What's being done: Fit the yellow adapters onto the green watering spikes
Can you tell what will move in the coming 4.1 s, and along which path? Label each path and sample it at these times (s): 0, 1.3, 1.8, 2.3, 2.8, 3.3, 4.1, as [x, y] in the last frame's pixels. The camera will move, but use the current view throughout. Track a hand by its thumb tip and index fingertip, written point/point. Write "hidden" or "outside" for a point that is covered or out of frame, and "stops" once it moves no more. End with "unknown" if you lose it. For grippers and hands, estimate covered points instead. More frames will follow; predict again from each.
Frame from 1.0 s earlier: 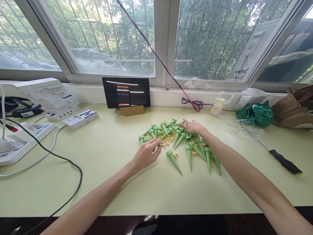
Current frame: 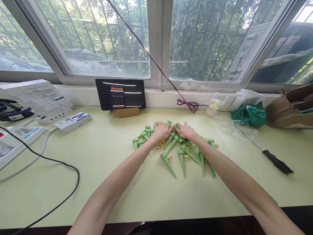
pile of green spikes and yellow adapters: [160, 136] [152, 145] [151, 144] [149, 146] [149, 146] [149, 146] [147, 143]
left hand: [174, 127]/[169, 128] [160, 125]/[159, 127] [159, 124]/[155, 130] [155, 128]/[151, 136] [155, 128]/[153, 133] [162, 139]/[163, 138] [167, 180]/[166, 175]
right hand: [174, 127]/[178, 125] [160, 131]/[167, 130] [159, 130]/[166, 131] [156, 132]/[163, 131] [156, 133]/[162, 131] [168, 133]/[168, 130] [188, 142]/[184, 140]

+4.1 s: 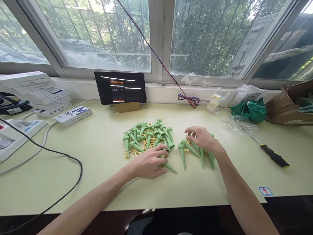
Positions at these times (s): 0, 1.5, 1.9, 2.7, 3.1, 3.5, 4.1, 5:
green watering spike with yellow adapter: [168, 167] [168, 167] [168, 167] [158, 162] [156, 166] [176, 154] [186, 128] [192, 135]
green watering spike: [165, 142] [165, 142] [165, 142] [165, 142] [165, 142] [165, 142] [165, 142] [165, 149]
left hand: [168, 172]/[166, 167] [168, 167]/[165, 169] [168, 166]/[165, 170] [155, 147]/[155, 151] [157, 148]/[152, 155] [157, 148]/[152, 155] [157, 147]/[152, 154] [157, 147]/[157, 148]
right hand: [188, 136]/[184, 134] [190, 139]/[185, 135] [183, 138]/[178, 136] [160, 168]/[162, 161] [159, 171]/[158, 165] [178, 156]/[173, 148] [187, 129]/[181, 126] [165, 142]/[168, 145]

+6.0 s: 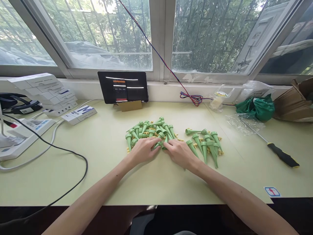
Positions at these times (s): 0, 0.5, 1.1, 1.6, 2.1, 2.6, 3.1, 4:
green watering spike: [163, 145] [160, 148] [160, 145] [151, 131] [155, 139] [155, 140] [156, 140] [159, 145]
small yellow adapter: [180, 140] [180, 140] [180, 140] [180, 140] [179, 139] [180, 137] [167, 137] [165, 142]
left hand: [159, 146]/[162, 143] [160, 147]/[164, 144] [158, 145]/[163, 142] [154, 134]/[154, 127] [155, 134]/[155, 130] [156, 133]/[156, 130] [157, 134]/[156, 131] [162, 139]/[162, 135]
right hand: [166, 149]/[167, 150] [164, 148]/[164, 151] [175, 137]/[171, 138] [180, 137]/[181, 141] [181, 137]/[181, 142] [181, 134]/[180, 137] [168, 138]/[167, 142] [166, 144]/[165, 145]

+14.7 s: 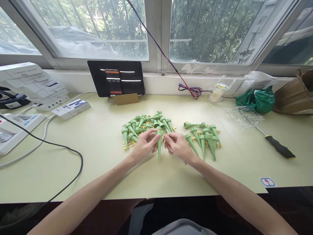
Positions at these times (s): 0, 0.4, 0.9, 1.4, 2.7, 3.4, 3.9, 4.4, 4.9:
green watering spike: [159, 143] [160, 143] [160, 143] [160, 143] [160, 143] [158, 142] [153, 141] [141, 131] [153, 146]
small yellow adapter: [164, 139] [164, 140] [164, 140] [165, 140] [164, 140] [162, 139] [159, 136] [145, 121] [159, 142]
left hand: [162, 136]/[161, 136] [162, 137]/[161, 135] [161, 136]/[161, 136] [161, 137]/[162, 136] [161, 137]/[163, 135] [160, 135]/[162, 135] [158, 132]/[159, 135] [144, 123]/[146, 120] [157, 139]/[156, 139]
right hand: [163, 135]/[165, 145] [163, 136]/[166, 146] [163, 136]/[167, 147] [163, 136]/[167, 147] [163, 137]/[168, 148] [162, 137]/[166, 147] [167, 136]/[164, 149] [163, 139]/[168, 148] [173, 128]/[172, 132]

